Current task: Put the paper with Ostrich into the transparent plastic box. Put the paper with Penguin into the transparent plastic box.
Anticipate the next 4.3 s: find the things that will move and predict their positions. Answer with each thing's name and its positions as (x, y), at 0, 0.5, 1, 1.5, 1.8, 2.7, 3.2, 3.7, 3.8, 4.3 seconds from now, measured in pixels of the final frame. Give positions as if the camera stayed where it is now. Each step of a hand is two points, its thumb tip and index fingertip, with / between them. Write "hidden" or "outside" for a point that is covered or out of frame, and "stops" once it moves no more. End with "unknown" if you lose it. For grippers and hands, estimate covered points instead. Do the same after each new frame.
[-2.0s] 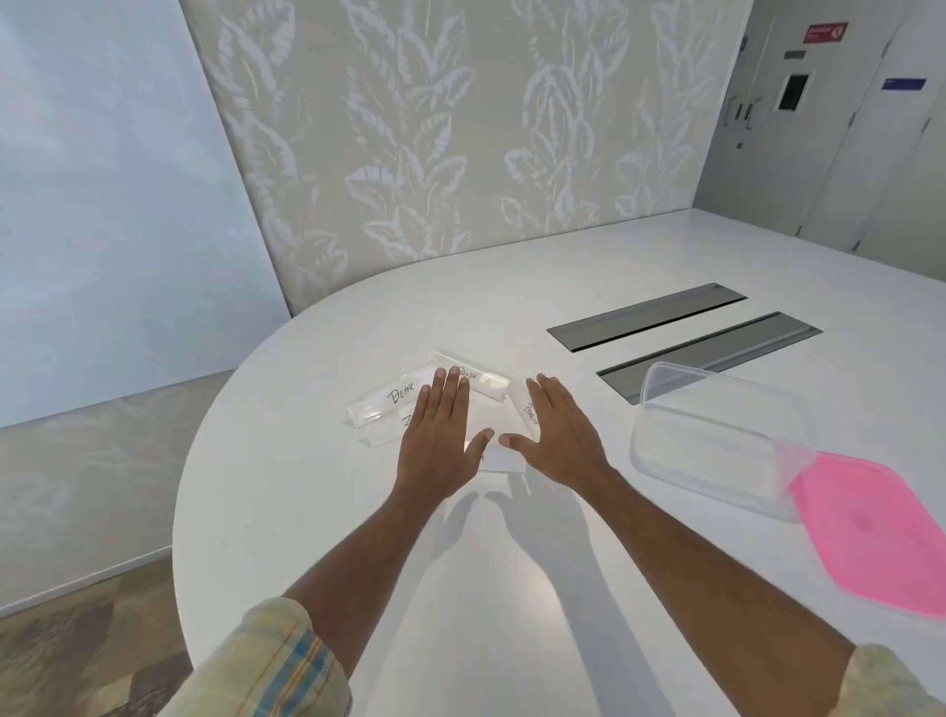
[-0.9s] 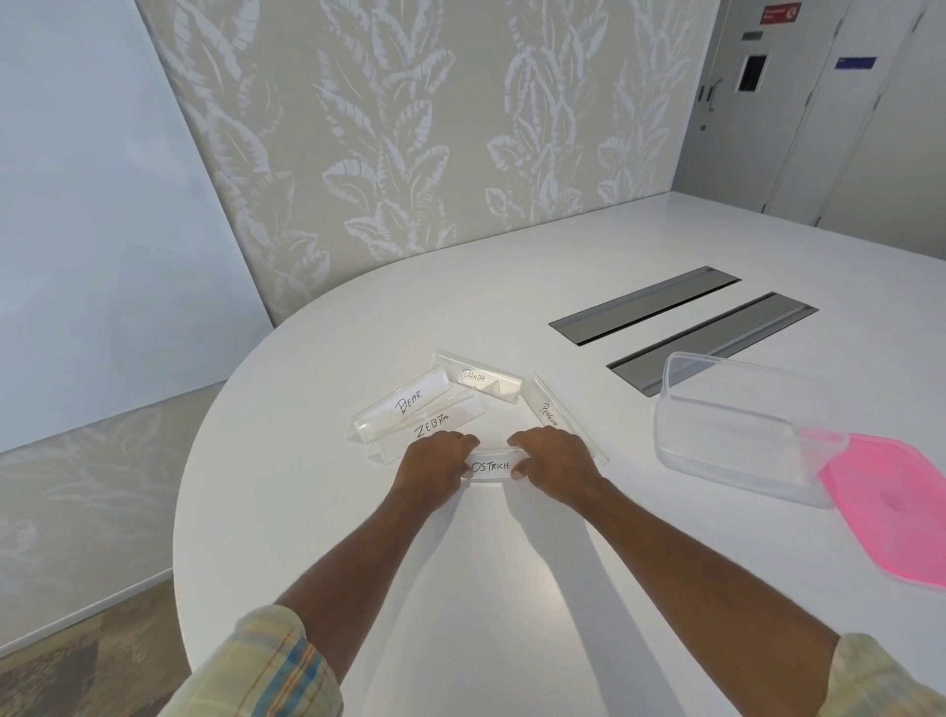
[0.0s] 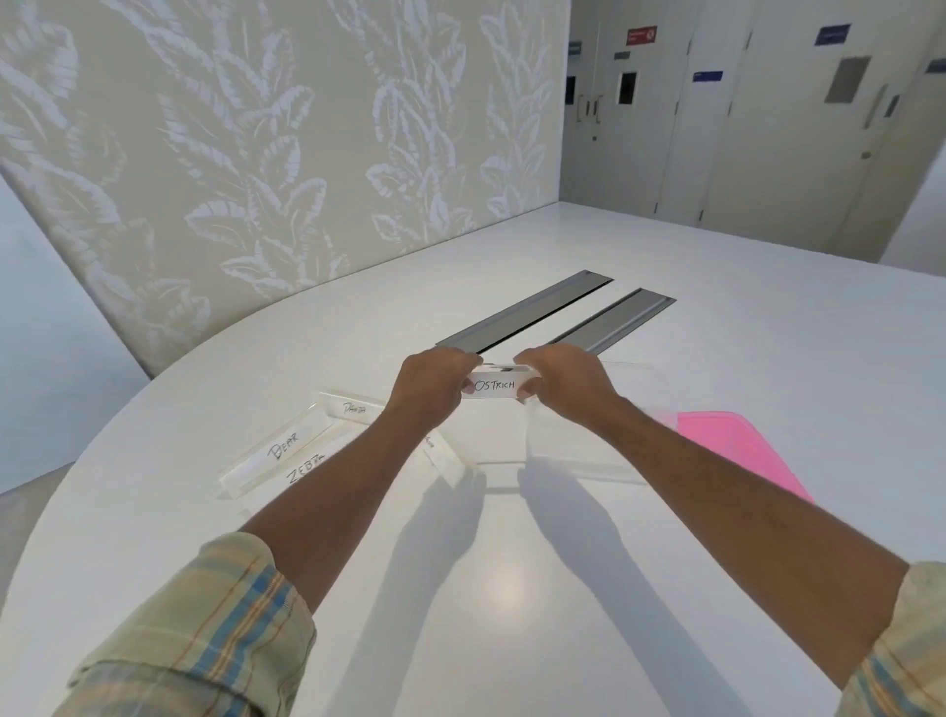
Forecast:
Ostrich name card in clear holder: (495, 383) (584, 368) (595, 394) (597, 412) stops
left hand: (449, 378)/(472, 366) (544, 361)/(561, 356) (567, 384)/(574, 378) (573, 409)/(579, 395) (571, 407)/(578, 392) (456, 333)/(464, 322) (407, 410)/(433, 386) (412, 432)/(436, 405) (414, 434)/(439, 408) (426, 433)/(442, 414)
right hand: (525, 386)/(521, 368) (616, 375)/(609, 360) (620, 402)/(615, 380) (626, 417)/(623, 402) (625, 415)/(625, 402) (517, 356)/(523, 357) (435, 442)/(460, 431) (449, 471)/(464, 448) (454, 472)/(467, 449) (477, 469)/(483, 448)

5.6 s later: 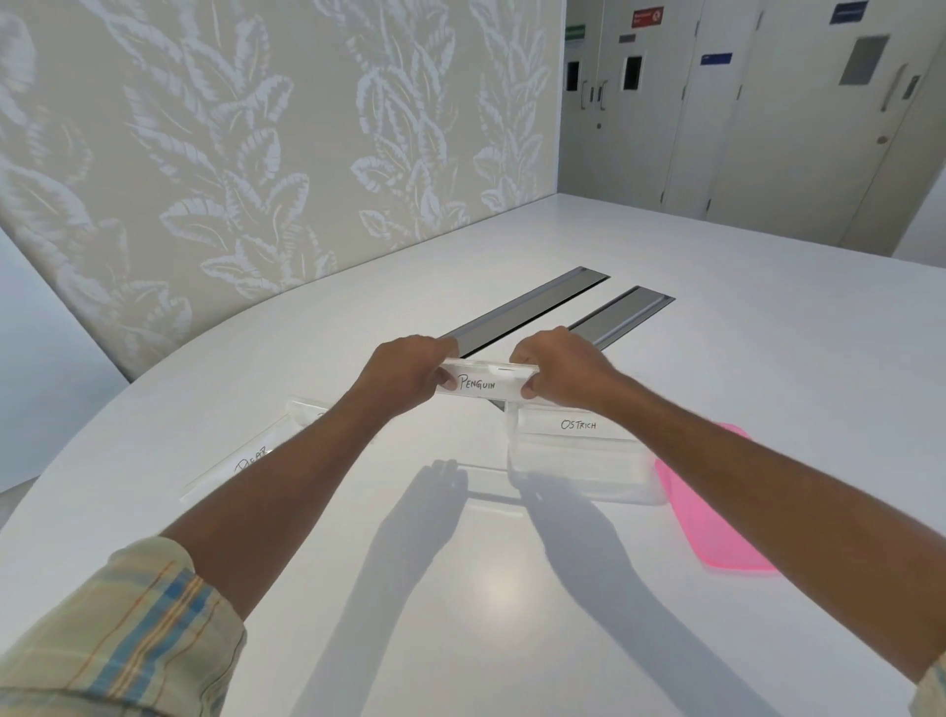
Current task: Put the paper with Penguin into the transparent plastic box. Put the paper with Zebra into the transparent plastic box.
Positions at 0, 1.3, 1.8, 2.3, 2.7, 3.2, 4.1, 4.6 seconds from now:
Penguin name card in clear holder: (485, 380) (574, 415) stops
left hand: (438, 370)/(449, 358) (543, 407)/(555, 395) (543, 414)/(555, 399) (518, 377)/(519, 363) (390, 408)/(390, 390) (247, 466)/(243, 439) (244, 515)/(239, 488) (235, 511)/(241, 483)
right hand: (533, 394)/(518, 370) (624, 409)/(608, 404) (627, 413)/(610, 408) (579, 391)/(577, 376) (483, 381)/(486, 372) (341, 422)/(342, 393) (310, 475)/(289, 450) (315, 470)/(296, 452)

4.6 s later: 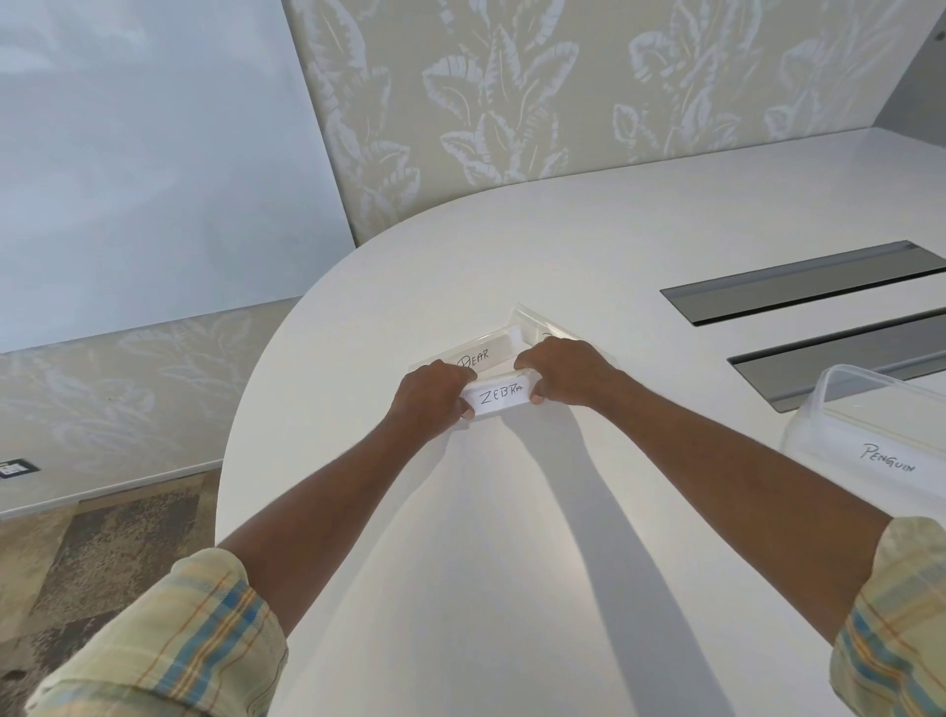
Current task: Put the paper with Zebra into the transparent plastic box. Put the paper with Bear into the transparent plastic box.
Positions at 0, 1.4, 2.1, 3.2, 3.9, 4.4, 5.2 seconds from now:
Zebra name card in clear holder: (500, 393) (897, 394) outside (924, 460) stops
left hand: (460, 408)/(468, 382) (802, 379)/(836, 356) (880, 413)/(916, 397) (874, 438)/(894, 412) (665, 365)/(664, 349) (472, 366)/(454, 326) (435, 385)/(434, 365)
right hand: (540, 396)/(522, 368) outside/(939, 380) outside outside (807, 360)/(810, 359) (577, 371)/(570, 326) (499, 353)/(483, 335)

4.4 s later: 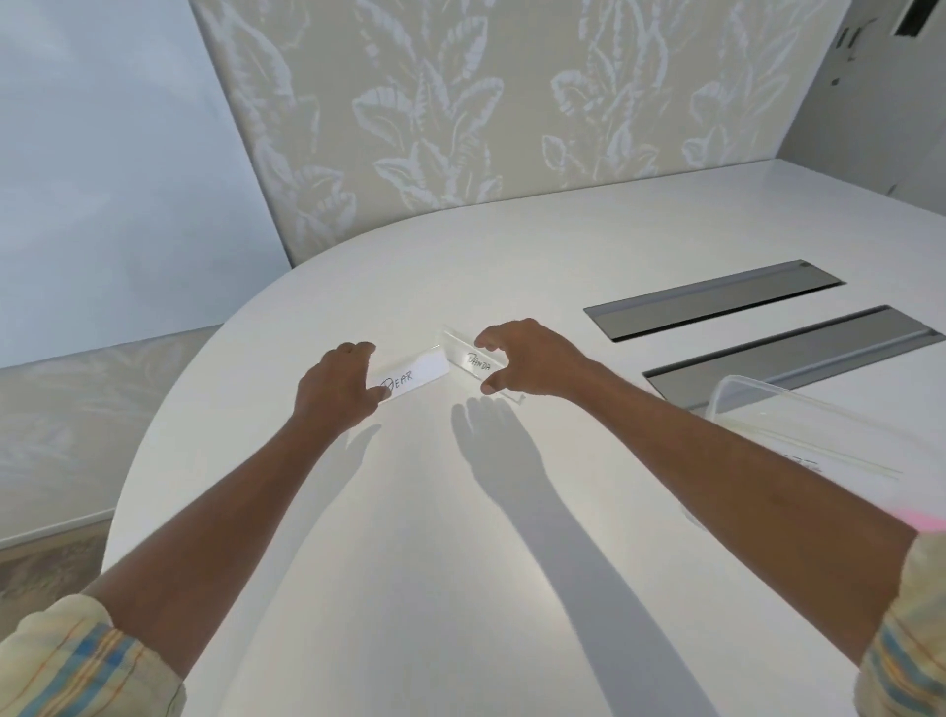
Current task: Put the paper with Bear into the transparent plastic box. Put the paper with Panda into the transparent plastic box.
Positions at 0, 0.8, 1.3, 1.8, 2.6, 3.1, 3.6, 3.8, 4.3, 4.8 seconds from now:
Bear name card in clear holder: (392, 383) (389, 386) (390, 380) (479, 352) (821, 402) (823, 452) (794, 502) (794, 508) (800, 513) (821, 520)
left hand: (386, 390)/(369, 349) (355, 410)/(354, 390) (352, 397)/(353, 365) (427, 360)/(438, 321) (745, 397)/(774, 361) (750, 436)/(778, 425) (740, 478)/(753, 462) (737, 492)/(748, 470) (749, 481)/(757, 463) (787, 411)/(752, 421)
right hand: (486, 390)/(481, 346) (420, 375)/(406, 357) (429, 365)/(416, 352) (527, 353)/(517, 327) (896, 424)/(888, 389) (881, 479)/(873, 439) (860, 530)/(841, 497) (847, 537)/(836, 503) (856, 521)/(834, 502) (799, 442)/(832, 440)

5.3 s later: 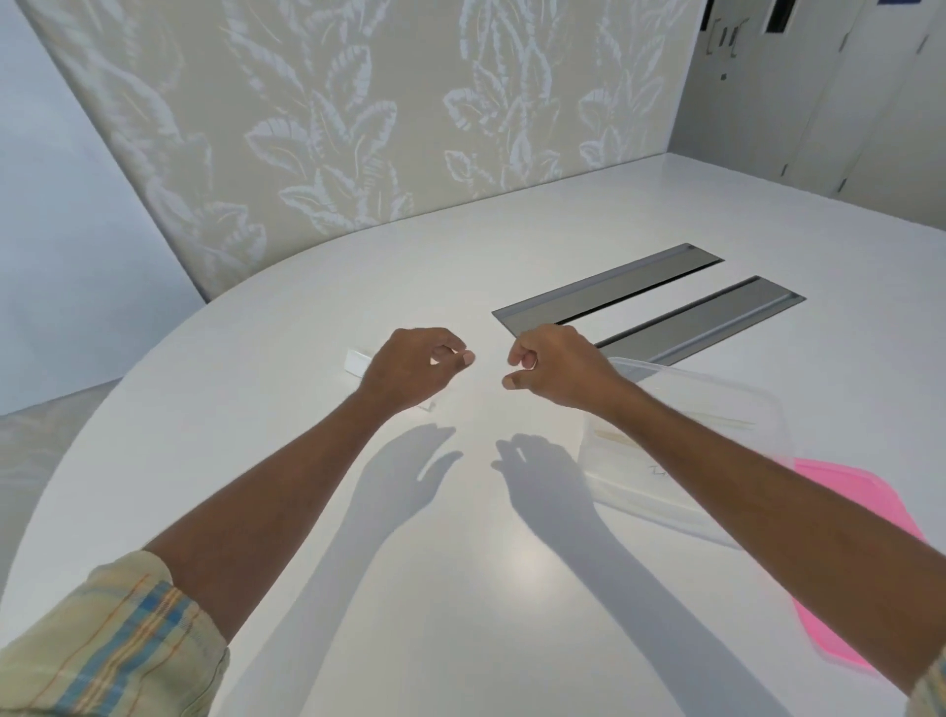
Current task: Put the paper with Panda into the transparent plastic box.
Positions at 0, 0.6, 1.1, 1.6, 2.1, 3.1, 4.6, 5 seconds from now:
Panda name card in clear holder: (362, 365) (386, 376) (392, 379) (398, 380) (428, 362) (669, 381) (671, 460) (673, 468)
left hand: (463, 356)/(456, 355) (365, 386)/(369, 348) (353, 377)/(373, 352) (355, 376)/(372, 359) (371, 360)/(389, 353) (584, 362)/(595, 369) (614, 433)/(625, 429) (622, 438)/(626, 431)
right hand: (499, 384)/(511, 366) (408, 393)/(423, 367) (418, 400)/(430, 388) (433, 390)/(435, 380) (472, 374)/(471, 360) (730, 404)/(723, 375) (751, 470)/(723, 461) (745, 472)/(721, 459)

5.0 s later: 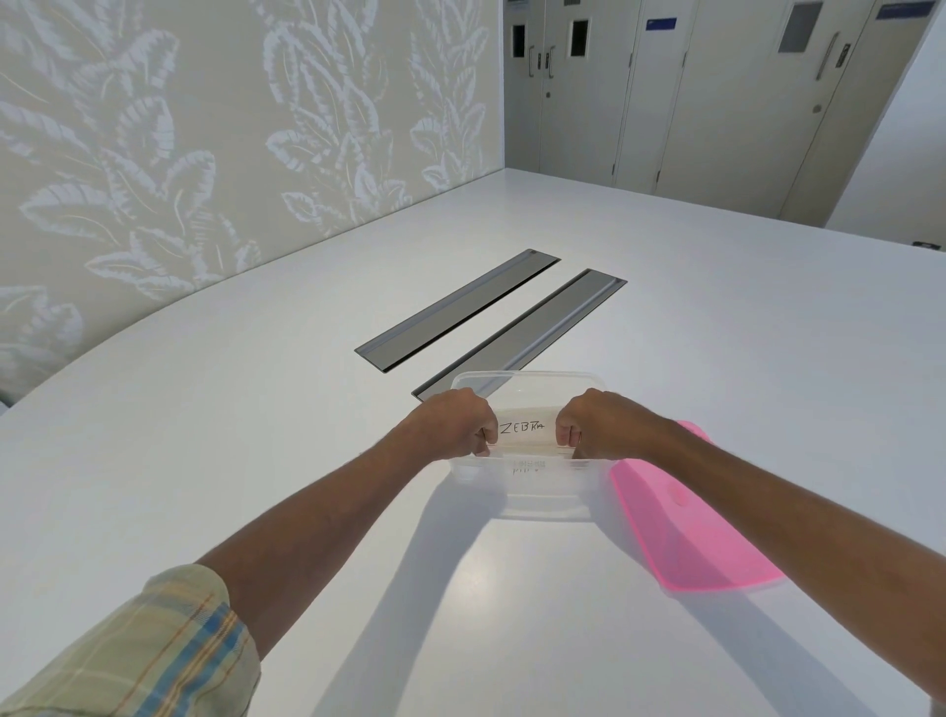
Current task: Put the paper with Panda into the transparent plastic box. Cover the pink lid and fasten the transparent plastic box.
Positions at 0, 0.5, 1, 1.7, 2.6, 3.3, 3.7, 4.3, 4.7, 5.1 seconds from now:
pink plastic lid: (687, 506) (687, 506) (687, 506) (670, 492) (711, 446) (639, 380) (573, 369) (528, 390) (524, 402) (527, 407)
left hand: (482, 447)/(486, 440) (566, 416)/(573, 401) (699, 560)/(690, 541) (702, 602)/(704, 580) (710, 490)/(722, 478) (589, 383)/(592, 363) (501, 353)/(486, 350) (446, 378)/(457, 388) (442, 397)/(451, 403) (446, 399)/(451, 400)
right hand: (587, 451)/(568, 444) (579, 440)/(579, 427) (700, 491)/(704, 480) (802, 555)/(773, 536) (805, 432)/(788, 426) (763, 403)/(753, 388) (691, 380)/(684, 369) (619, 380)/(619, 375) (604, 392)/(608, 386) (607, 399)/(608, 393)

